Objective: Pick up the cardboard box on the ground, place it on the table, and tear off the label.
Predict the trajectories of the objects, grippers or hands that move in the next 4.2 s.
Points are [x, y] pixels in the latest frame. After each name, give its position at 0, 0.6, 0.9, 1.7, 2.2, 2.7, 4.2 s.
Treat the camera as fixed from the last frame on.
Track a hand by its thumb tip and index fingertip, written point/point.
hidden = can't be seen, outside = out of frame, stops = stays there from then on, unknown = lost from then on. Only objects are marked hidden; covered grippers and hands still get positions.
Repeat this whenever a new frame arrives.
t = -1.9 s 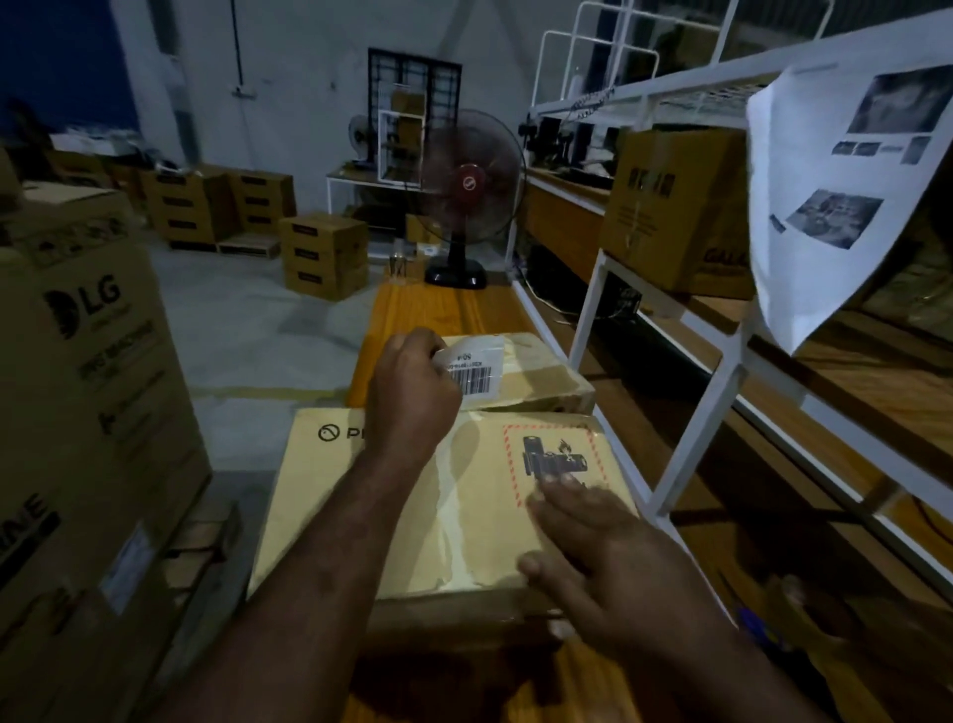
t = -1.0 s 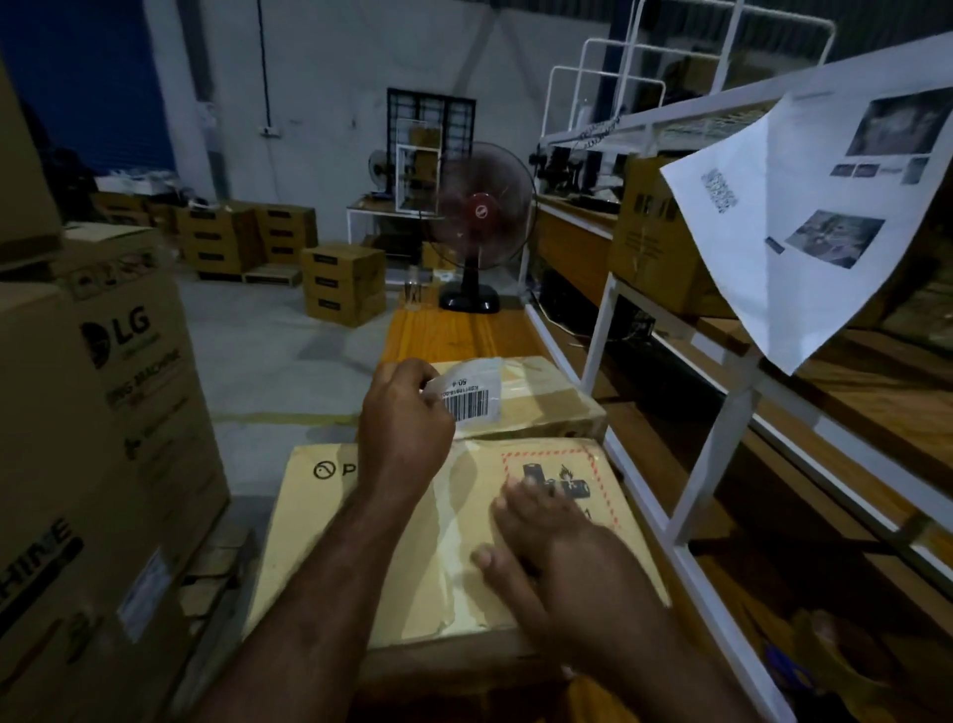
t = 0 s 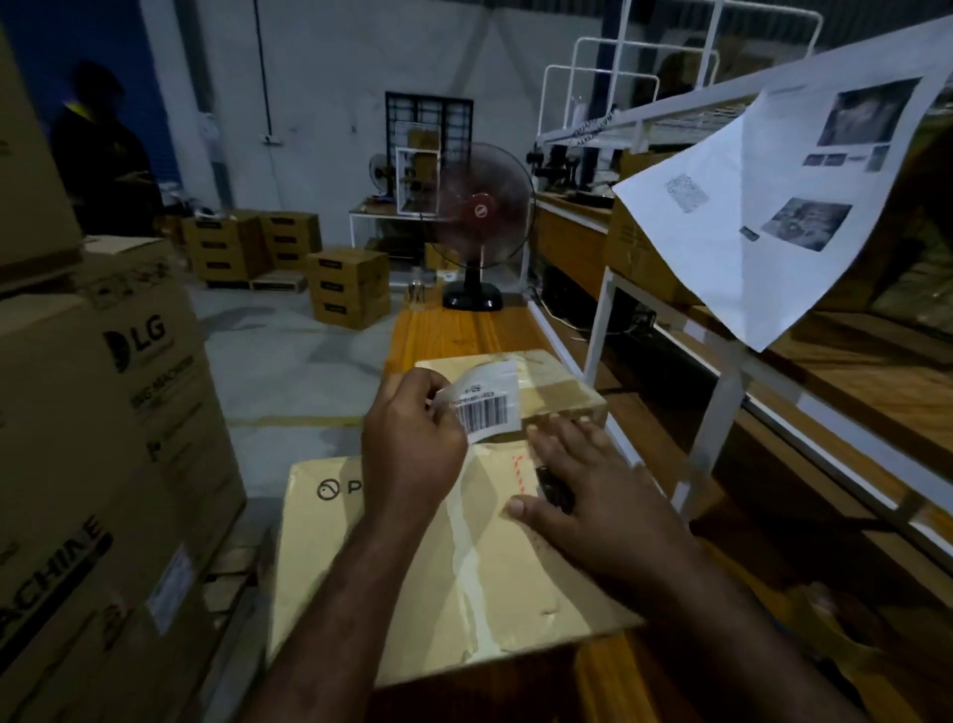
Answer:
PICO cardboard box with torn tape strip: [454, 559] [480, 541] [507, 470] [526, 334] [545, 334] [545, 334] hidden
white barcode label: [484, 402] [319, 383] [323, 322] [454, 306] [404, 409] outside hidden
left hand: [439, 401]/[444, 389] [292, 408]/[274, 398] [305, 351]/[284, 335] [437, 318]/[432, 308] [376, 425]/[370, 414] outside unknown
right hand: [513, 494]/[530, 416] [545, 468]/[570, 430] [605, 391]/[615, 357] [593, 347]/[615, 326] [443, 396]/[440, 393] outside unknown

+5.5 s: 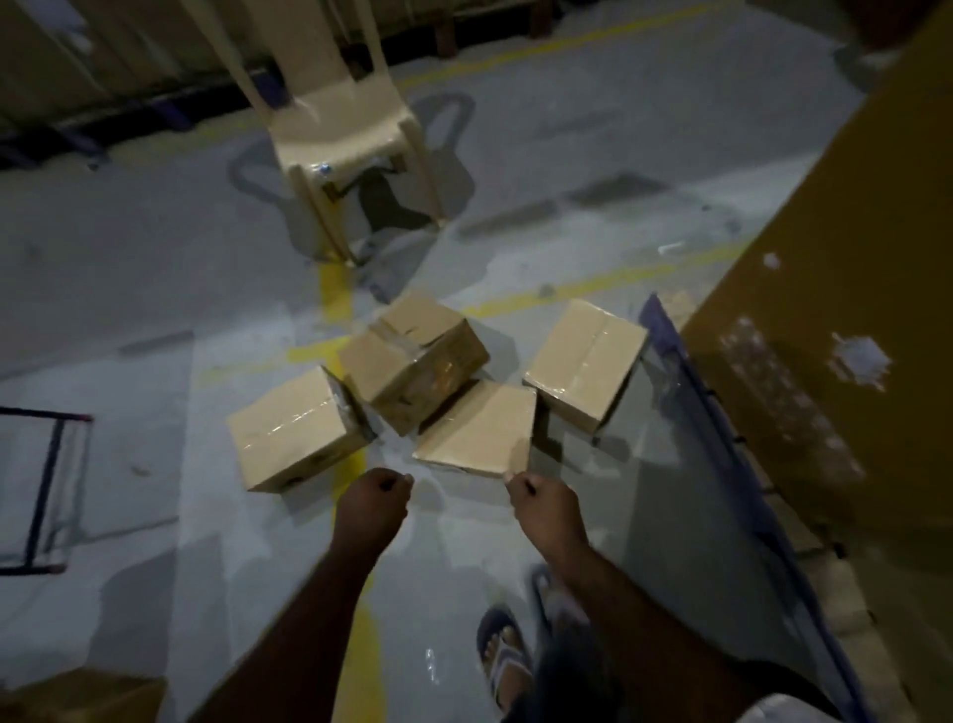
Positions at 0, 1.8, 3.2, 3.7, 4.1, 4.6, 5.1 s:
lithium ion batteries cardboard box: [414, 361] [445, 394] [405, 408] [378, 394] [211, 528] hidden hidden
white barcode label with clear tape: hidden [398, 321] [416, 389] [356, 378] [96, 543] hidden hidden
left hand: [412, 477]/[410, 498] [470, 429]/[465, 420] [379, 423]/[332, 436] [361, 399]/[346, 394] [129, 582]/[86, 580] unknown
right hand: [509, 476]/[518, 510] [404, 326]/[426, 315] [454, 396]/[467, 335] [382, 386]/[375, 362] [155, 511]/[111, 504] unknown

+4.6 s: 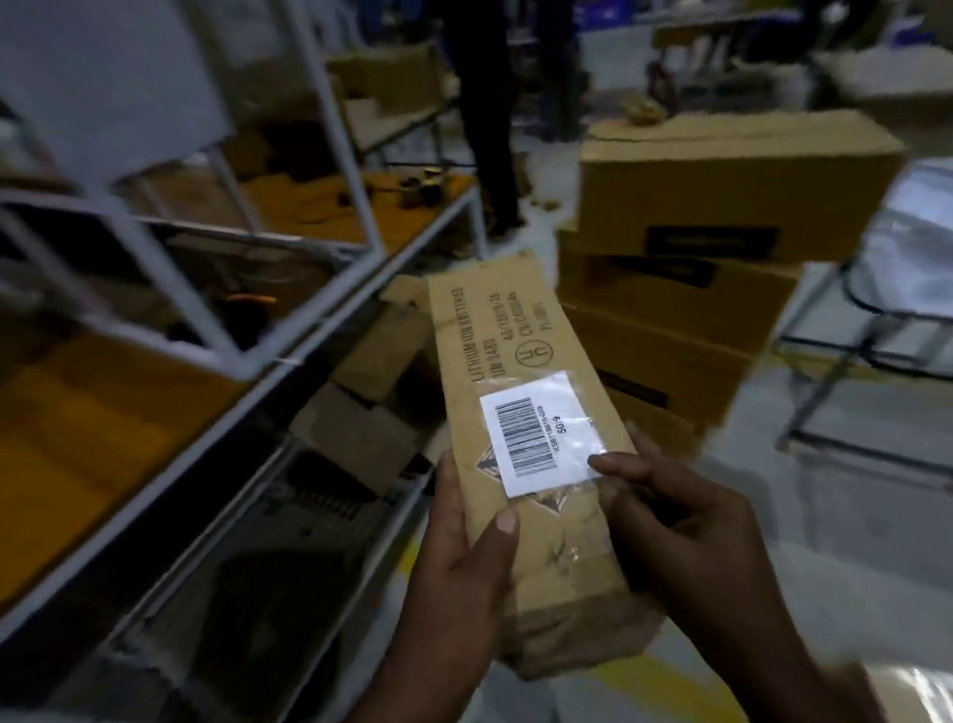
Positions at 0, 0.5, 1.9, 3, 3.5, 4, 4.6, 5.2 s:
lithium ion batteries cardboard box: [536, 455] [215, 437] outside outside stops
white barcode label with clear tape: [542, 434] [187, 400] outside outside outside outside outside outside
left hand: [522, 507]/[476, 437] [265, 486]/[105, 469] outside outside outside outside outside outside
right hand: [605, 500]/[589, 478] [300, 403]/[265, 392] outside outside outside outside outside outside

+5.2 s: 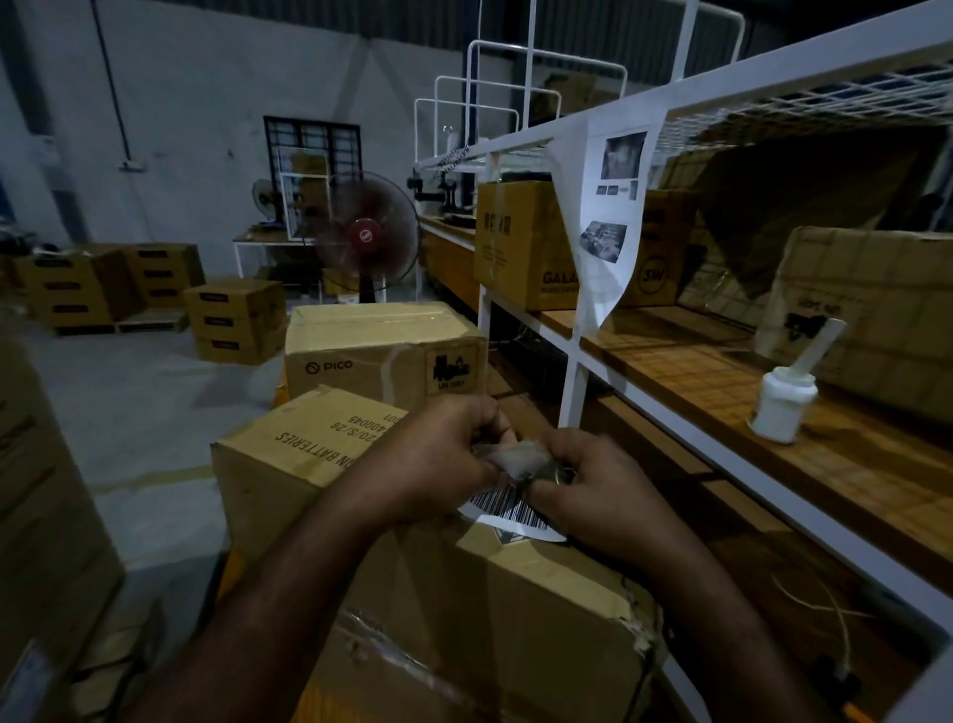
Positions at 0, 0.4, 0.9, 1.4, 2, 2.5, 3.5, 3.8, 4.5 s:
white barcode label with clear tape: [515, 489] [512, 480] [514, 480] [519, 471] [537, 443] [452, 351] [428, 357] [411, 357] [407, 358]
left hand: [508, 476]/[519, 451] [504, 477]/[499, 403] [498, 486]/[501, 460] [509, 477]/[504, 451] [547, 501]/[550, 483] [451, 384]/[451, 383] [428, 385]/[433, 385] [411, 386]/[421, 375] [408, 382]/[417, 371]
right hand: [530, 482]/[520, 468] [523, 475]/[526, 474] [532, 476]/[531, 469] [540, 465]/[535, 451] [566, 452]/[559, 423] [548, 452]/[544, 438] [496, 454]/[519, 458] [489, 550]/[492, 532] [439, 576]/[505, 491]

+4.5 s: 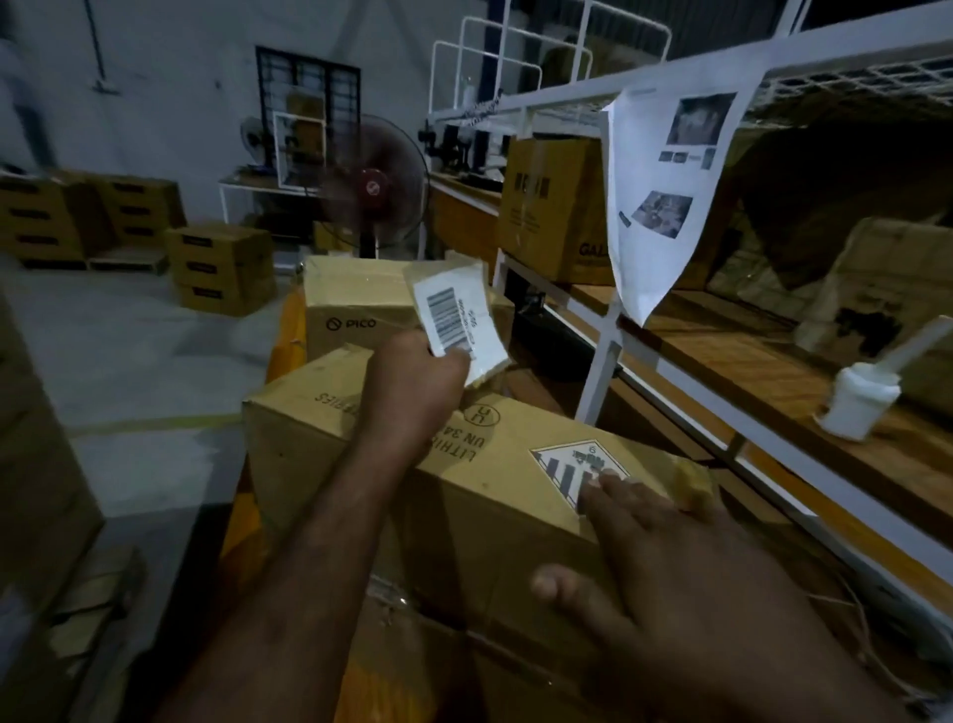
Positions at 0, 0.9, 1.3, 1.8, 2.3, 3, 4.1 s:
lithium ion batteries cardboard box: [476, 529] [442, 508] [280, 355] [313, 111] [365, 248] [358, 244] hidden
white barcode label with clear tape: [459, 322] [265, 279] outside outside [198, 221] [201, 291] hidden
left hand: [460, 348]/[467, 337] [263, 317]/[260, 309] outside outside [215, 254]/[211, 246] [217, 334]/[223, 330] unknown
right hand: [539, 566]/[568, 472] [544, 431]/[603, 397] [493, 272]/[584, 177] [497, 157]/[579, 42] [483, 275]/[519, 233] [301, 285]/[277, 297] unknown

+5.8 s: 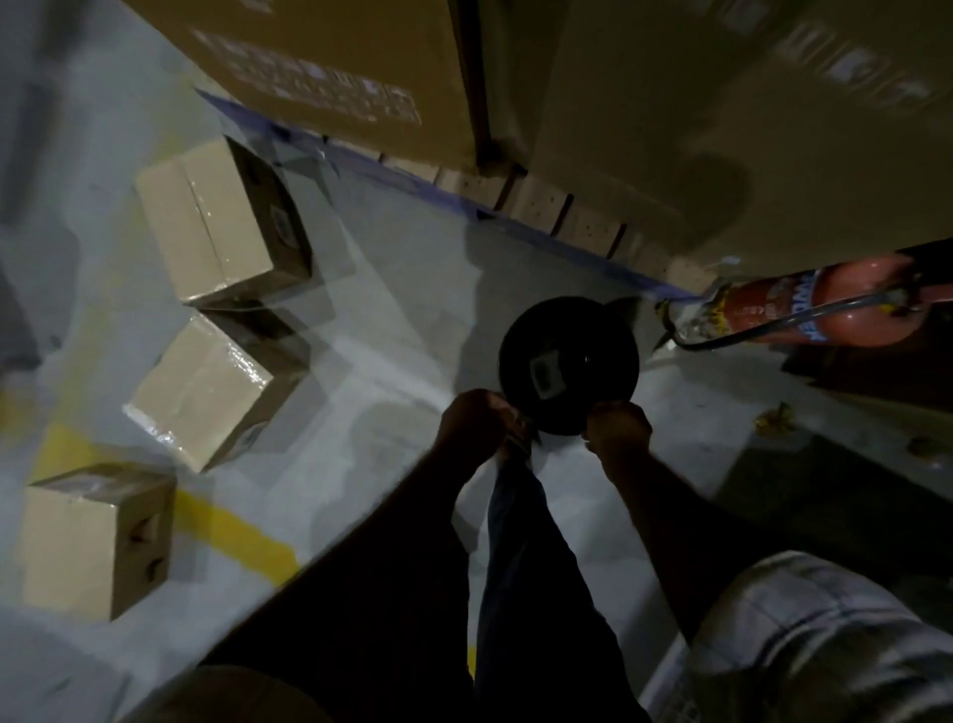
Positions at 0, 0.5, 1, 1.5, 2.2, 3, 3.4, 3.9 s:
PICO cardboard box with barcode label: [216, 388] [216, 388] [216, 388] [216, 385] outside outside hidden hidden
left hand: [503, 420]/[510, 427] [291, 389]/[314, 395] [99, 460]/[103, 462] [209, 459]/[203, 453] outside unknown
right hand: [597, 415]/[593, 414] [332, 390]/[348, 400] [163, 407]/[189, 408] [251, 388]/[257, 361] outside unknown

